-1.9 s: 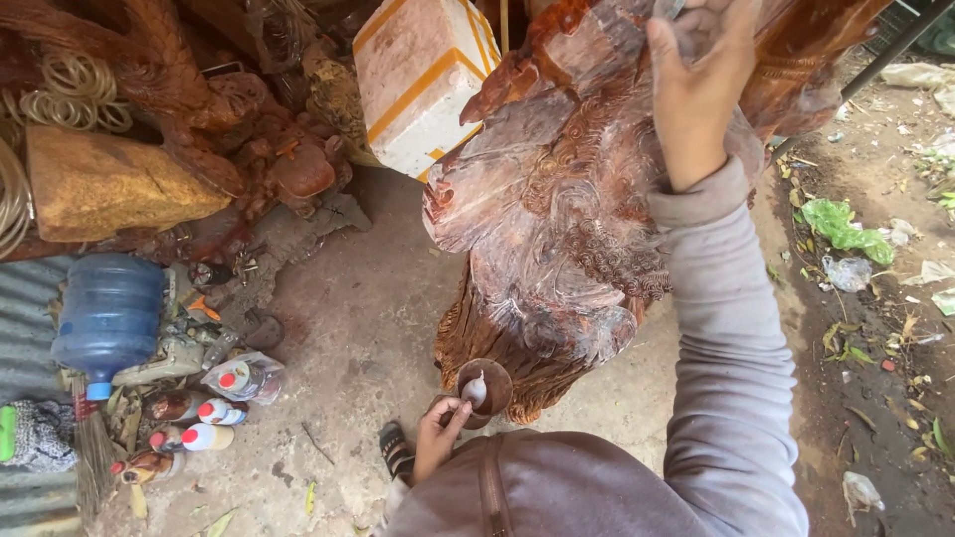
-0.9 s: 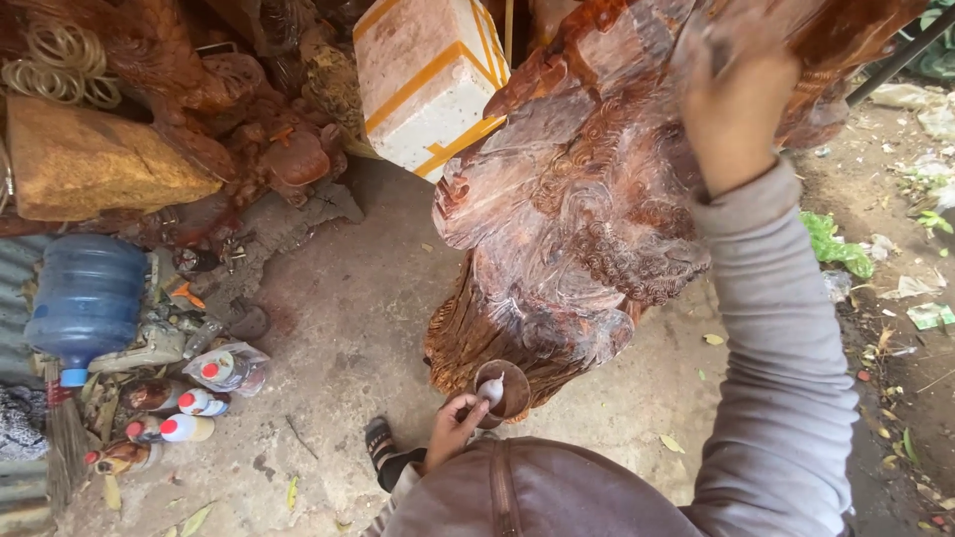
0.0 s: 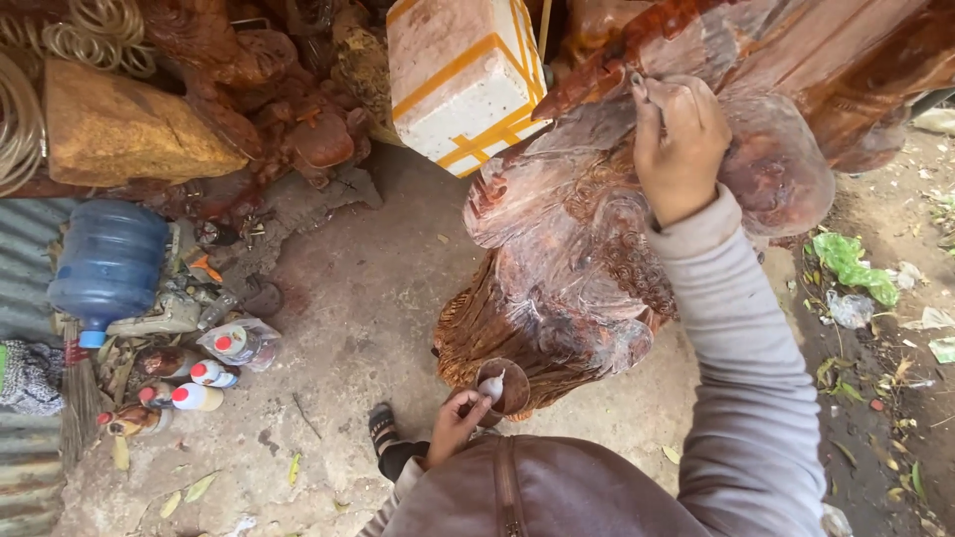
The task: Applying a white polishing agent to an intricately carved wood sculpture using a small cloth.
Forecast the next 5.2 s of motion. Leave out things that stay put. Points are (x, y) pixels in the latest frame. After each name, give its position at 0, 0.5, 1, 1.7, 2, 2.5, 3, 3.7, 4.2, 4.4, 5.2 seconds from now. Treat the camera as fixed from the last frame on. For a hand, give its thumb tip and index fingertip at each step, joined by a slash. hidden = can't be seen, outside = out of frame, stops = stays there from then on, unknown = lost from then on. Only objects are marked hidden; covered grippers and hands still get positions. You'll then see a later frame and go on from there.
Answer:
brown cup with white applicator inside: (501, 388) (505, 378) (492, 390) (496, 388) (501, 389) (498, 391) (493, 398) (492, 393) (491, 398) (492, 403) (498, 439)
small folded gray cloth: (645, 87) (667, 97) (668, 74) (680, 101) (660, 116) (622, 143) (577, 162) (518, 170) (550, 173) (552, 243) (557, 451)
left hand: (487, 399)/(485, 408) (491, 395)/(486, 407) (479, 403)/(477, 411) (479, 406)/(477, 412) (483, 404)/(481, 411) (481, 405)/(479, 411) (476, 411)/(472, 418) (476, 406)/(472, 416) (476, 411)/(471, 415) (469, 412)/(466, 418) (494, 409)/(499, 412)
right hand: (636, 86)/(647, 95) (644, 87)/(653, 107) (647, 63)/(657, 89) (666, 81)/(685, 112) (638, 98)/(662, 132) (614, 137)/(612, 149) (555, 152)/(559, 159) (516, 162)/(517, 176) (545, 171)/(539, 164) (527, 224)/(535, 208) (545, 438)/(549, 429)

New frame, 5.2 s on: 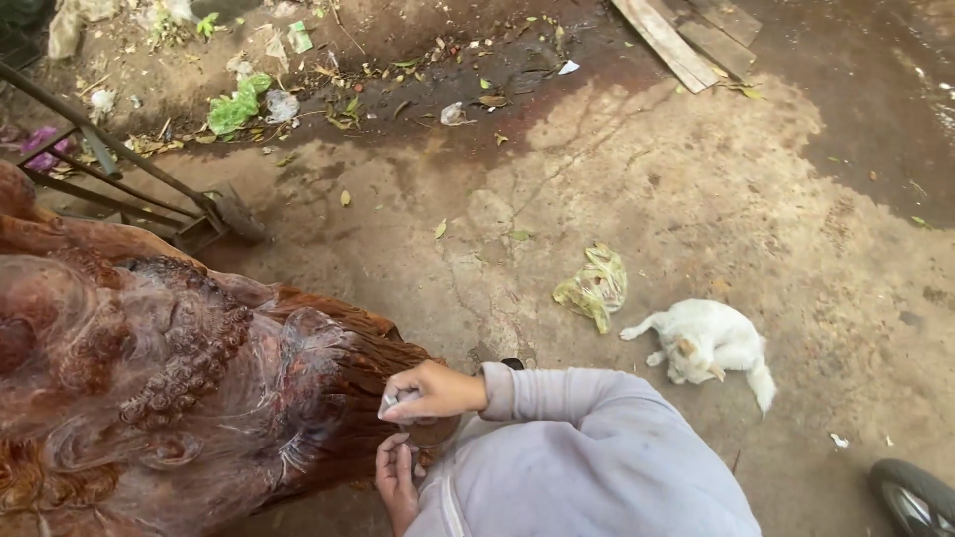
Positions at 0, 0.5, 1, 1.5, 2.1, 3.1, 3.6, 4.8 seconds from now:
brown cup with white applicator inside: (430, 430) (437, 373) (444, 314) (452, 253) (368, 172) (272, 154) (252, 145) (243, 141)
small folded gray cloth: (398, 400) (415, 442) (475, 292) (439, 228) (304, 153) (257, 213) (251, 206) hidden
left hand: (402, 446)/(406, 436) (431, 453)/(420, 432) (489, 304)/(487, 305) (436, 268)/(446, 272) (332, 189)/(347, 193) (245, 193)/(259, 217) (250, 205)/(242, 217) (130, 270)/(80, 276)
right hand: (388, 418)/(382, 412) (412, 459)/(406, 449) (470, 305)/(465, 298) (439, 230)/(441, 231) (297, 153)/(304, 155) (256, 189)/(251, 215) (237, 179)/(244, 200) (226, 176)/(235, 193)

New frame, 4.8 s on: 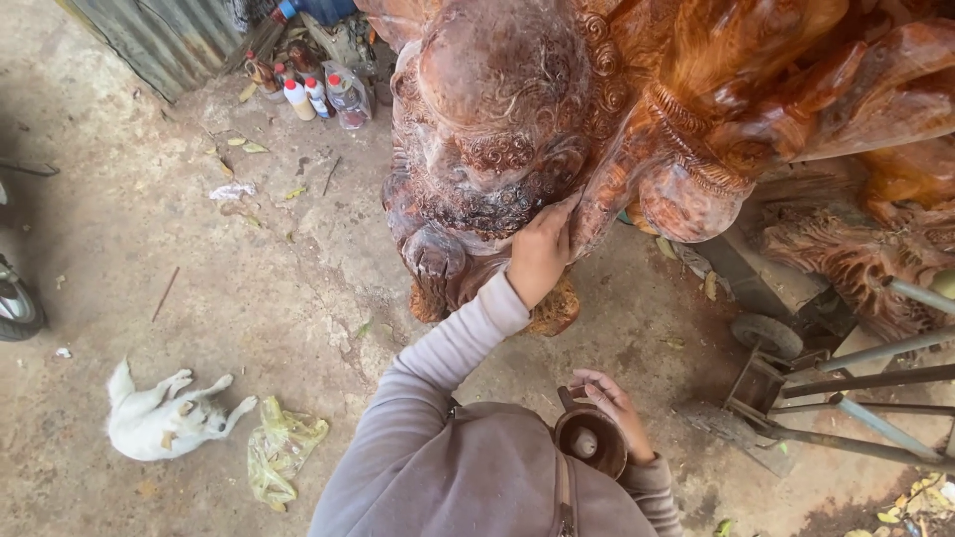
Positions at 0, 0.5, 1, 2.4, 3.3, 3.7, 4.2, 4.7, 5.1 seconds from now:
small folded gray cloth: hidden hidden hidden (637, 154) (622, 171) (607, 161) (609, 167) (624, 92) (615, 131)
left hand: (558, 220)/(575, 186) (575, 197)/(581, 173) (575, 200)/(581, 179) (639, 151)/(630, 145) (622, 168)/(612, 167) (612, 158)/(603, 155) (614, 158)/(606, 162) (630, 102)/(626, 107) (598, 138)/(606, 115)
right hand: (583, 387)/(571, 372) (588, 399)/(577, 386) (588, 394)/(575, 382) (603, 400)/(589, 390) (604, 396)/(589, 385) (604, 395)/(591, 384) (599, 382)/(585, 372) stops

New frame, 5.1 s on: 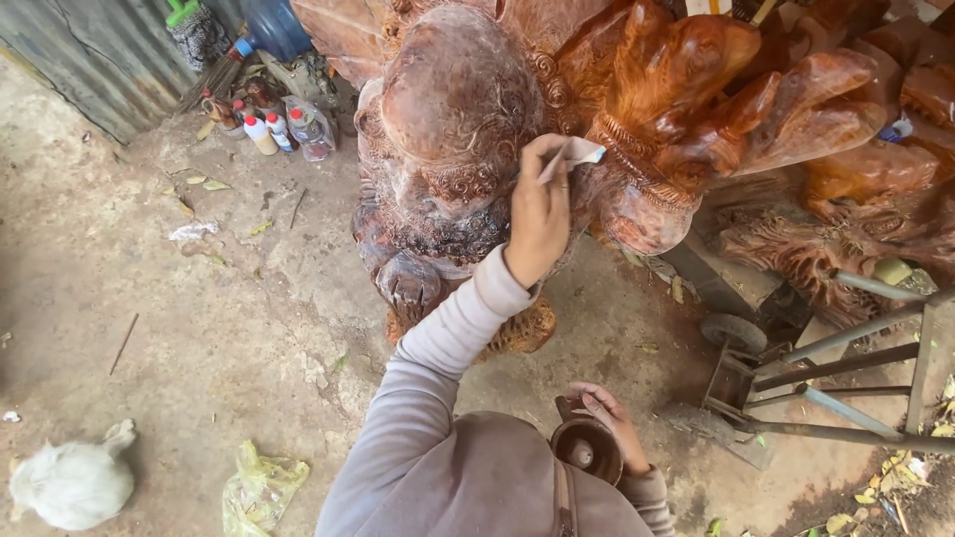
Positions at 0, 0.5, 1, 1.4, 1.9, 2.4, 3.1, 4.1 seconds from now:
small folded gray cloth: (573, 155) (559, 140) (598, 178) (578, 141) (574, 152) (585, 149) (582, 147) (584, 155)
left hand: (558, 163)/(563, 141) (567, 132)/(569, 130) (595, 163)/(593, 167) (582, 140)/(576, 143) (579, 154)/(571, 156) (586, 159)/(580, 154) (570, 156)/(576, 140) (579, 174)/(592, 164)

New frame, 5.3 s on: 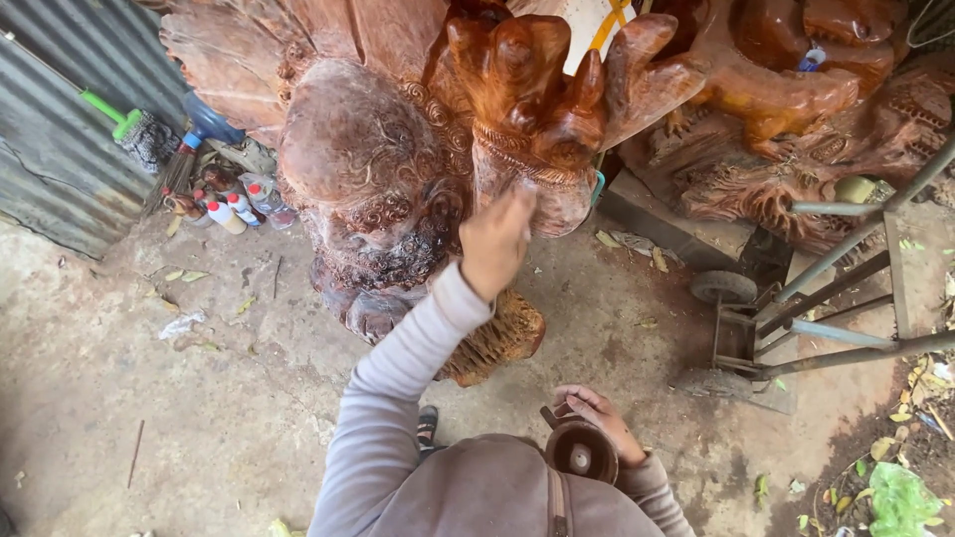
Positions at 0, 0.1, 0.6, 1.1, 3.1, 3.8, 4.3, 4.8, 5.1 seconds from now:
brown cup with white applicator inside: (580, 453) (584, 452) (579, 450) (526, 437) (367, 318) (358, 343) (352, 358) (360, 366) (360, 367)
small folded gray cloth: (524, 189) (529, 222) (562, 352) (525, 379) (455, 185) (470, 218) (474, 222) (454, 215) (466, 237)
left hand: (509, 203)/(534, 199) (529, 214)/(539, 206) (569, 352)/(574, 344) (519, 390)/(521, 363) (359, 303)/(340, 304) (342, 322)/(315, 327) (336, 338)/(307, 343) (343, 346)/(315, 350) (346, 346)/(318, 349)
right hand: (569, 399)/(555, 391) (572, 400)/(557, 393) (590, 395)/(585, 366) (539, 374)/(529, 375) (453, 202)/(463, 189) (468, 237)/(463, 226) (477, 240)/(470, 215) (461, 238)/(451, 208) (459, 251)/(468, 245)

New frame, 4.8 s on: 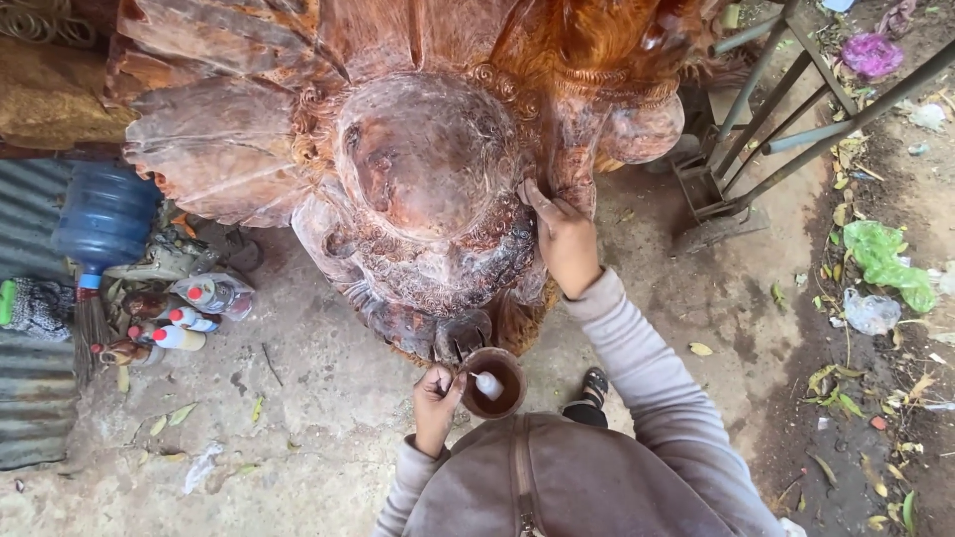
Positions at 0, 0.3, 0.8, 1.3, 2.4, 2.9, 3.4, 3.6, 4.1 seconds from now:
brown cup with white applicator inside: (491, 383) (493, 384) (480, 380) (486, 369) (476, 391) (506, 390) (474, 420) (440, 433) (434, 431)
small folded gray cloth: (527, 191) (545, 206) (535, 189) (543, 189) (549, 196) (541, 185) (551, 179) (548, 167) (550, 195)
left hand: (462, 376)/(442, 394) (467, 374)/(445, 392) (454, 372)/(433, 393) (461, 359)/(439, 379) (449, 386)/(430, 408) (479, 389)/(462, 415) (446, 420)/(430, 448) (414, 434)/(395, 464) (407, 429)/(386, 458)
right hand: (541, 211)/(525, 185) (548, 223)/(549, 214) (531, 193)/(545, 203) (542, 192)/(548, 204) (544, 187)/(550, 187) (540, 177)/(549, 182) (551, 170)/(558, 175) (557, 180)/(561, 185) (557, 177)/(559, 189)

